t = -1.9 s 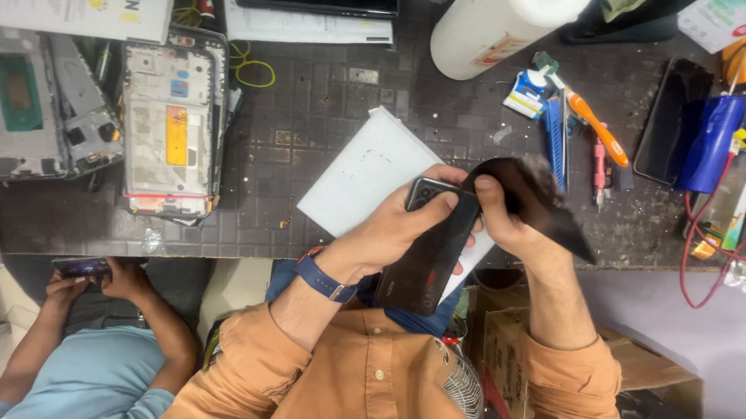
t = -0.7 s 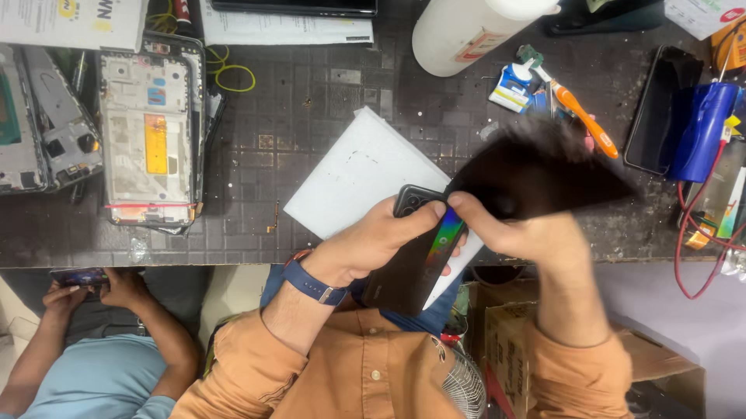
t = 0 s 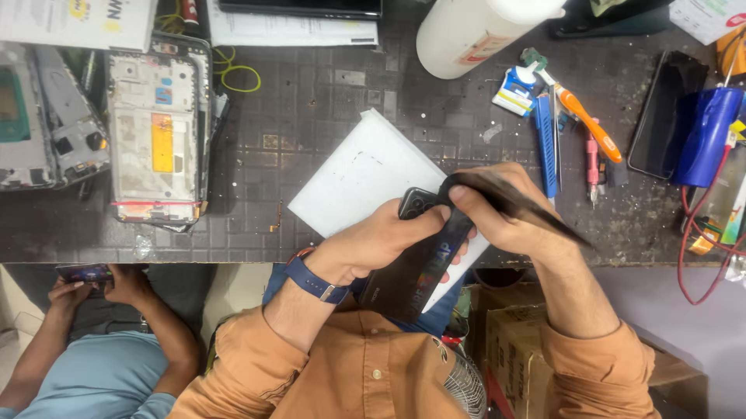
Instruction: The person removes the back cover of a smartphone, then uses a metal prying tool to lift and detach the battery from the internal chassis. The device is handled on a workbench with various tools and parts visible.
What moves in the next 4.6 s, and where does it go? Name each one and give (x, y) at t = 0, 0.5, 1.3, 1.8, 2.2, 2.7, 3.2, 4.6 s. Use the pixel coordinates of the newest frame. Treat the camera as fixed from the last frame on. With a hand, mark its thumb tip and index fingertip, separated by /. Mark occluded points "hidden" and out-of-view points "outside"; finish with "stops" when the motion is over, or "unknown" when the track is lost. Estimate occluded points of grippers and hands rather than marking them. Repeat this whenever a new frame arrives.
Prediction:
black smartphone body: (414, 255) (416, 248) (416, 247) (414, 248) (416, 246) (407, 229) (409, 219) (408, 209)
phone back cover: (414, 255) (416, 248) (416, 247) (414, 248) (416, 246) (407, 229) (409, 219) (408, 209)
thin black prying sheet: (513, 203) (479, 213) (465, 201) (451, 187) (615, 130) (571, 264) (551, 286) (520, 275)
left hand: (445, 210)/(463, 238) (446, 208)/(459, 232) (447, 205)/(459, 230) (448, 208)/(460, 228) (443, 194)/(464, 218) (404, 164)/(445, 186) (388, 155)/(435, 169) (360, 150)/(427, 151)
right hand: (455, 196)/(459, 214) (446, 191)/(450, 195) (441, 178)/(431, 178) (427, 177)/(448, 185) (510, 144)/(497, 149) (472, 257)/(461, 260) (462, 291)/(452, 299) (455, 283)/(447, 319)

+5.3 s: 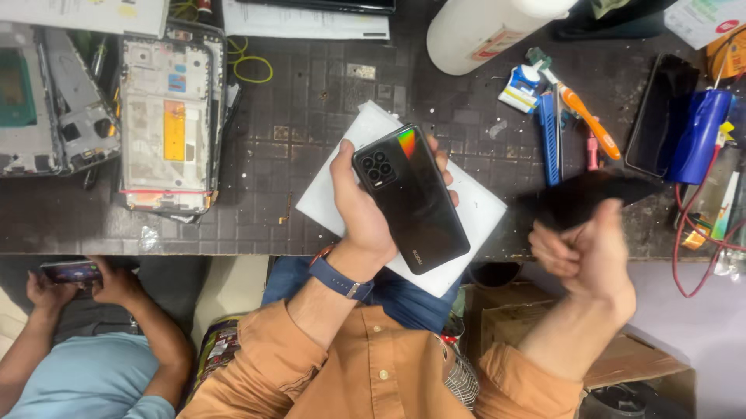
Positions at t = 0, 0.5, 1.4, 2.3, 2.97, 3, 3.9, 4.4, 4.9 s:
phone back cover: (410, 198) (413, 200) (420, 212) (412, 202) stops
thin black prying sheet: (586, 196) (577, 153) stops
left hand: (343, 135)/(429, 145) (348, 144)/(435, 151) (362, 164)/(447, 167) (337, 155)/(430, 153) (329, 156)/(421, 149) (328, 156)/(421, 148) (335, 155)/(430, 151) (330, 157)/(425, 150) (328, 156)/(420, 148)
right hand: (624, 197)/(568, 245) (510, 216)/(516, 187) (415, 183)/(432, 168) (427, 227)/(460, 187) (443, 257)/(475, 233) (447, 255)/(475, 234) (464, 251)/(468, 246) (465, 255)/(465, 250) (457, 261)/(475, 245)

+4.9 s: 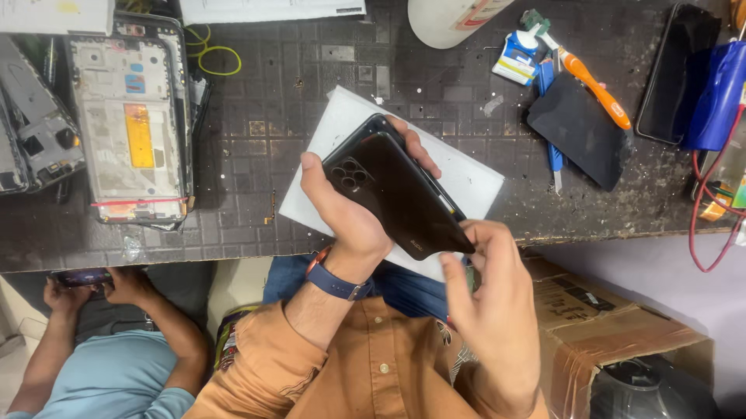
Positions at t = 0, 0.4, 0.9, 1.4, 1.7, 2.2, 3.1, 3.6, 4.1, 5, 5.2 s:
phone back cover: (397, 196) (392, 205) (391, 197) (406, 198) (404, 202) (402, 198) (411, 209) (402, 211) (403, 200) (401, 207) (399, 213)
left hand: (303, 148)/(403, 134) (304, 148)/(402, 136) (306, 142)/(401, 134) (320, 146)/(418, 141) (320, 144)/(415, 142) (320, 143)/(412, 139) (341, 151)/(427, 142) (329, 153)/(416, 146) (319, 145)/(407, 130) (310, 150)/(404, 136) (308, 150)/(397, 136)
right hand: (449, 252)/(467, 235) (445, 254)/(461, 247) (445, 254)/(455, 244) (425, 235)/(453, 202) (413, 227)/(437, 197) (424, 247)/(439, 229) (384, 206)/(415, 176) (376, 205)/(411, 201) (408, 255)/(437, 216) (408, 262)/(439, 248) (408, 262)/(440, 246)

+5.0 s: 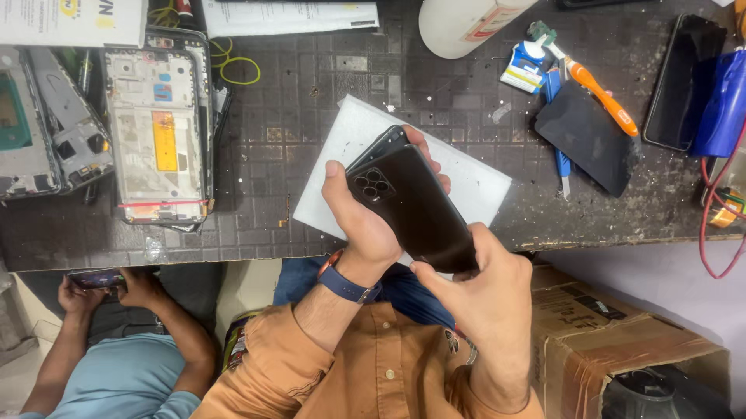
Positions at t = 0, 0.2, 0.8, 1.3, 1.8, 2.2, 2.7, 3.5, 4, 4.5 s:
black smartphone body: (408, 193) (406, 193) (404, 195) (397, 194) (397, 198) (397, 200) (398, 200) (404, 211) (409, 215) (406, 217)
phone back cover: (414, 211) (412, 216) (399, 236) (377, 256) (365, 258) (371, 261) (378, 264) (426, 286) (467, 300) (446, 321)
left hand: (328, 156)/(417, 143) (325, 156)/(410, 143) (323, 162)/(402, 143) (315, 168)/(385, 140) (314, 175)/(370, 150) (320, 175)/(370, 152) (320, 180)/(369, 155) (335, 205)/(370, 165) (339, 203)/(373, 165) (329, 199)/(369, 164)
right hand: (420, 265)/(450, 252) (420, 265)/(452, 249) (420, 265)/(448, 278) (416, 294)/(427, 290) (408, 283)/(420, 292) (413, 284)/(423, 296) (415, 300)/(428, 285) (343, 248)/(358, 235) (344, 246)/(353, 250) (342, 291)/(357, 290)

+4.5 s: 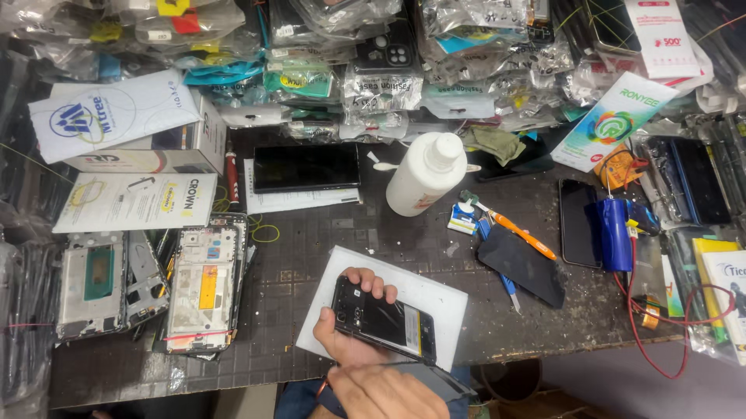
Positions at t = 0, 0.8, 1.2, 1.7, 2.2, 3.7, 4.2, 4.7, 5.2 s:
black smartphone body: (384, 320) (382, 312) (382, 314) (382, 315) (381, 314) (422, 309) (418, 298) (413, 300) (411, 296)
phone back cover: (402, 384) outside outside outside hidden (511, 178) stops
white foam pad: (381, 315) (381, 315) (381, 315) (381, 315) (381, 315) (381, 315) (381, 315) (393, 290) (392, 287)
left hand: (324, 309)/(354, 282) (317, 293)/(356, 274) (318, 287)/(356, 271) (318, 288)/(356, 272) (320, 290)/(358, 272) (368, 298)/(388, 252) (358, 324)/(330, 281) (397, 371)/(346, 299) (437, 335)/(422, 265)
right hand: (332, 381)/(344, 377) outside outside outside/(494, 403) (569, 257)/(570, 233) (479, 323)/(464, 316) (477, 307)/(460, 301) (470, 298)/(457, 290) (474, 306)/(473, 293)

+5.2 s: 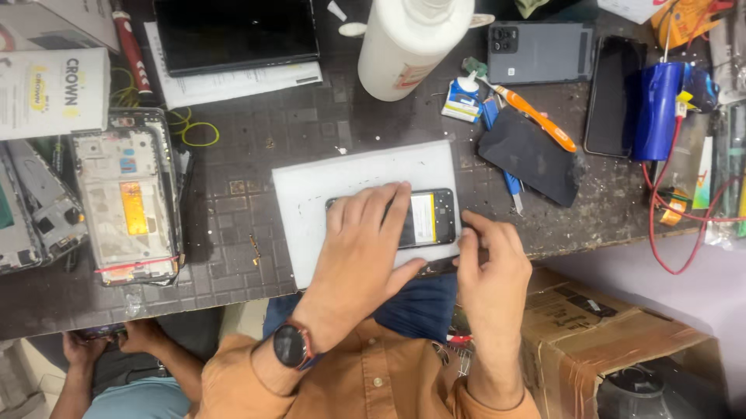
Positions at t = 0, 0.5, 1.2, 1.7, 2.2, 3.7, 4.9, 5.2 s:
left hand: (421, 265)/(404, 184) (421, 256)/(409, 186) (422, 251)/(410, 183) (420, 249)/(409, 181) (420, 249)/(409, 185) (339, 218)/(334, 188) (386, 197)/(373, 193) (386, 188)/(373, 190)
right hand: (467, 229)/(468, 211) (454, 217)/(462, 215) (458, 215)/(466, 217) (456, 216)/(460, 216) (509, 200)/(501, 201) (613, 292)/(613, 281) (494, 263)/(492, 256) (490, 261)/(489, 255)

